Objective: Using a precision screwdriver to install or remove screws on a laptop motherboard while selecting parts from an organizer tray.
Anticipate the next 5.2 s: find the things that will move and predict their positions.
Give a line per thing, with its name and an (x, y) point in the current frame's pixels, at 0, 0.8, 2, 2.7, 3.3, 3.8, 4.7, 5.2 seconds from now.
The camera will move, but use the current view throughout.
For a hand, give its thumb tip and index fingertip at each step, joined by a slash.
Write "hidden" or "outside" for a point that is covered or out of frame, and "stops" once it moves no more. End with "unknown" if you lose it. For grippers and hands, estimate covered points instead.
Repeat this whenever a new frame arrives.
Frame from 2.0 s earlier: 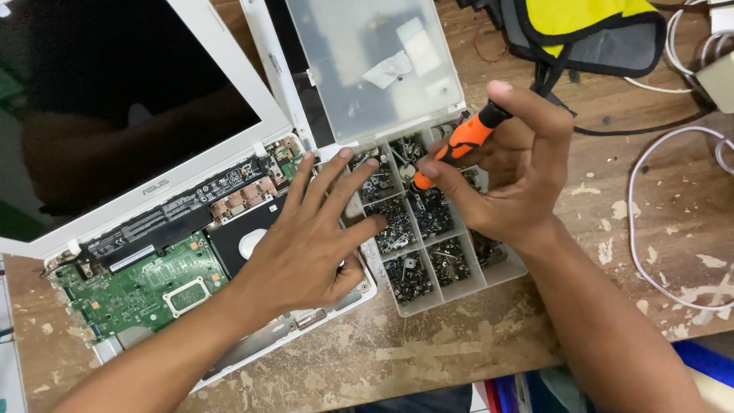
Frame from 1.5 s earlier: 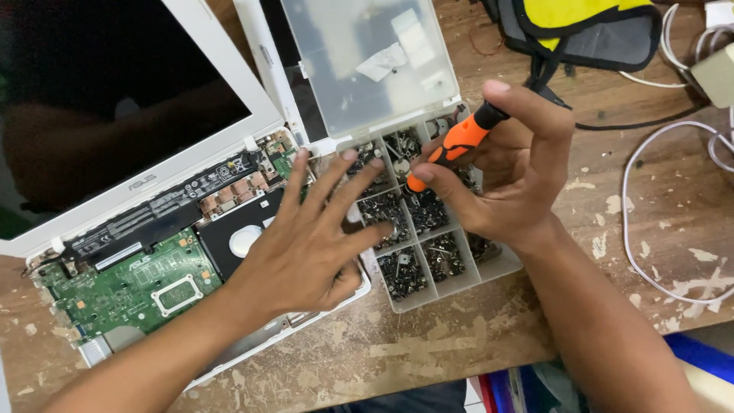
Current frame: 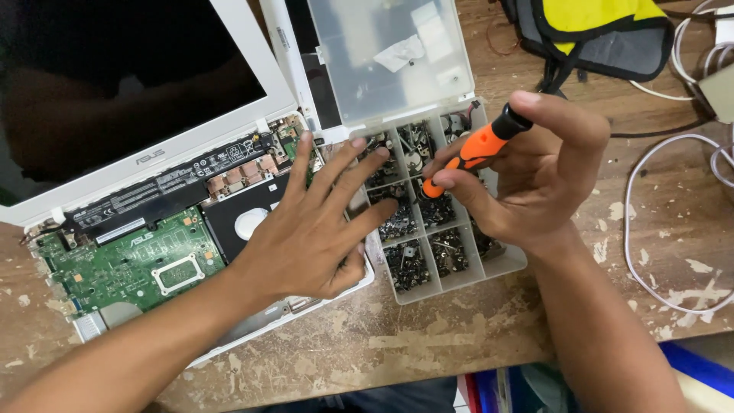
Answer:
orange and black precision screwdriver: (468, 156) (449, 171) (455, 152) (448, 154) (453, 151) (452, 152) (472, 166) (458, 165)
left hand: (360, 247)/(390, 204) (362, 242)/(392, 195) (384, 236)/(380, 195) (395, 235)/(390, 215) (391, 232)/(386, 216) (391, 249)/(396, 228) (371, 222)/(368, 210) (362, 213)/(355, 208)
right hand: (438, 174)/(520, 109) (418, 192)/(477, 132) (440, 153)/(497, 86) (442, 150)/(486, 85) (445, 145)/(493, 82) (433, 151)/(485, 91) (457, 165)/(529, 127) (443, 167)/(514, 133)

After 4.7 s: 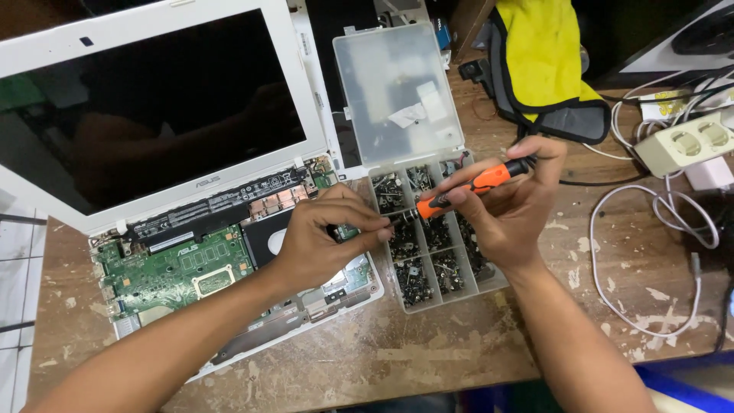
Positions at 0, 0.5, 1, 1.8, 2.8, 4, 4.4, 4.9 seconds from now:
orange and black precision screwdriver: (468, 190) (458, 191) (457, 190) (354, 243) (336, 273) (341, 262) (340, 256) (331, 256)
left hand: (390, 237)/(388, 226) (383, 229)/(378, 225) (374, 272)/(368, 204) (317, 288)/(315, 268) (314, 284)/(312, 272) (316, 285)/(317, 269) (316, 284)/(316, 256) (315, 286)/(314, 259)
right hand: (457, 189)/(505, 164) (447, 192)/(496, 169) (438, 194)/(496, 159) (341, 254)/(369, 207) (342, 280)/(319, 272) (341, 276)/(333, 257) (339, 271)/(334, 244) (327, 271)/(329, 235)

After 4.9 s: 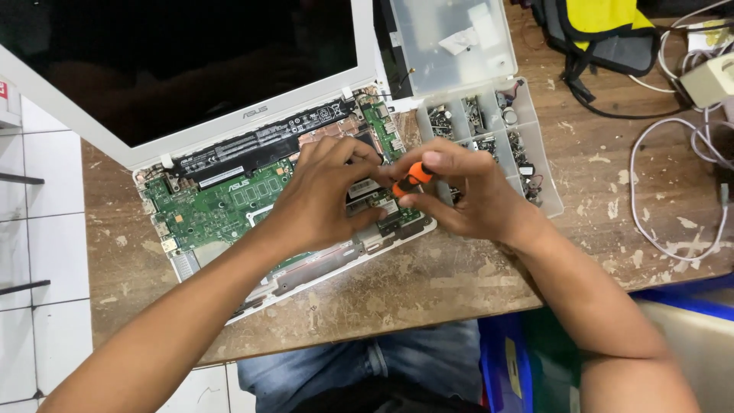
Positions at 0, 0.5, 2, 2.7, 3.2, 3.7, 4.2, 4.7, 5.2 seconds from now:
orange and black precision screwdriver: (413, 179) (415, 184) (412, 189) (456, 150) (538, 107) (591, 81) (568, 143) (540, 165) (583, 143)
left hand: (379, 218)/(379, 190) (379, 217)/(379, 191) (365, 203)/(382, 167) (384, 215)/(373, 209) (393, 220)/(380, 206) (399, 218)/(407, 198) (395, 224)/(407, 197) (470, 211)/(478, 189) (512, 217)/(508, 185)
right hand: (400, 199)/(421, 153) (404, 203)/(420, 161) (400, 201)/(406, 175) (435, 169)/(499, 109) (509, 115)/(593, 63) (553, 101)/(634, 35) (547, 170)/(572, 115) (521, 188)/(535, 158) (561, 160)/(585, 117)

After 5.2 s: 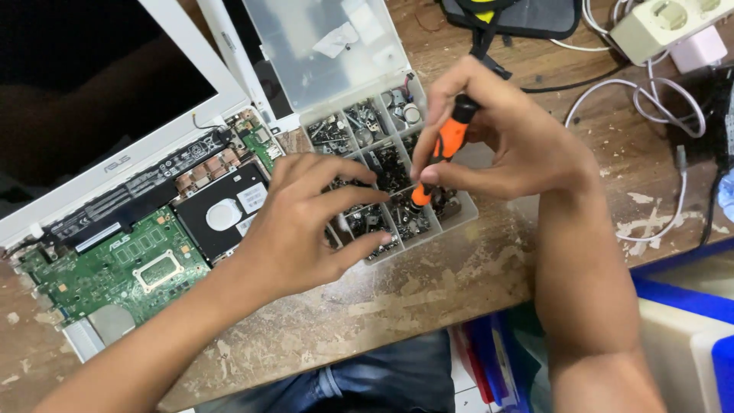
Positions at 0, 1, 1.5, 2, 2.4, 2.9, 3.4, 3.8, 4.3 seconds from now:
orange and black precision screwdriver: (443, 154) (458, 123) (397, 142) (380, 150) (368, 157) (364, 162) (357, 170) (356, 169) (325, 206)
left hand: (393, 244)/(385, 206) (404, 231)/(397, 209) (342, 226)/(338, 226) (304, 225)/(302, 227) (298, 217)/(294, 222) (299, 214)/(295, 221) (302, 214)/(300, 216) (290, 229)/(288, 214) (290, 257)/(284, 232)
right hand: (425, 176)/(436, 125) (443, 130)/(474, 76) (386, 149)/(415, 106) (371, 151)/(404, 109) (362, 154)/(396, 118) (356, 161)/(387, 125) (353, 176)/(384, 132) (354, 178)/(379, 111) (320, 221)/(331, 170)

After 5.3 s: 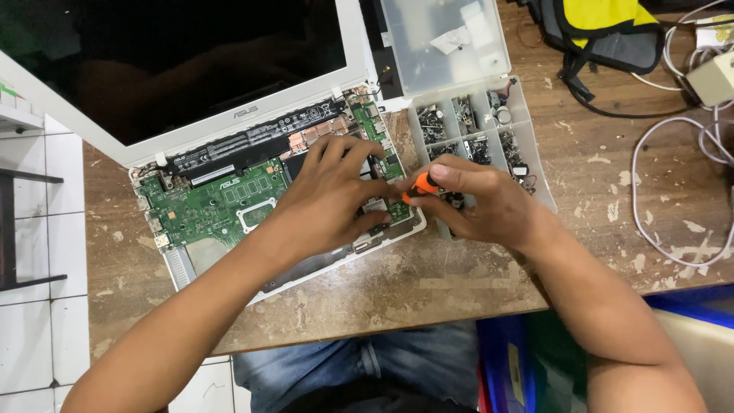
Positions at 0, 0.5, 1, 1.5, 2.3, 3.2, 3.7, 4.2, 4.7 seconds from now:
right hand: (416, 205)/(416, 172) (416, 206)/(420, 178) (411, 206)/(433, 167) (419, 197)/(440, 154) (415, 205)/(418, 181) (413, 206)/(407, 180) (410, 207)/(419, 182) (410, 203)/(417, 173) (410, 203)/(407, 176)

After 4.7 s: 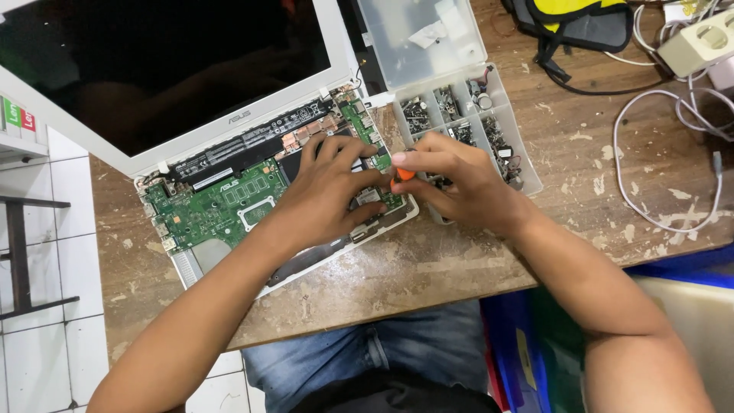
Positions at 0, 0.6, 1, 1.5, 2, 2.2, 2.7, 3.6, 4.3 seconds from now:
orange and black precision screwdriver: (403, 174) (402, 174) (402, 170) (401, 173) (431, 128) (432, 126) (425, 131) (380, 153) (440, 113)
left hand: (382, 209)/(379, 193) (383, 208)/(379, 191) (383, 209)/(378, 192) (382, 208)/(377, 192) (392, 206)/(388, 180) (394, 196)/(386, 181) (392, 195)/(384, 177) (365, 200)/(370, 178) (368, 201)/(370, 177)
right hand: (399, 188)/(392, 160) (401, 192)/(389, 160) (397, 187)/(385, 147) (400, 191)/(393, 150) (422, 148)/(463, 80) (424, 145)/(465, 78) (418, 152)/(454, 99) (383, 170)/(389, 131) (434, 123)/(478, 70)

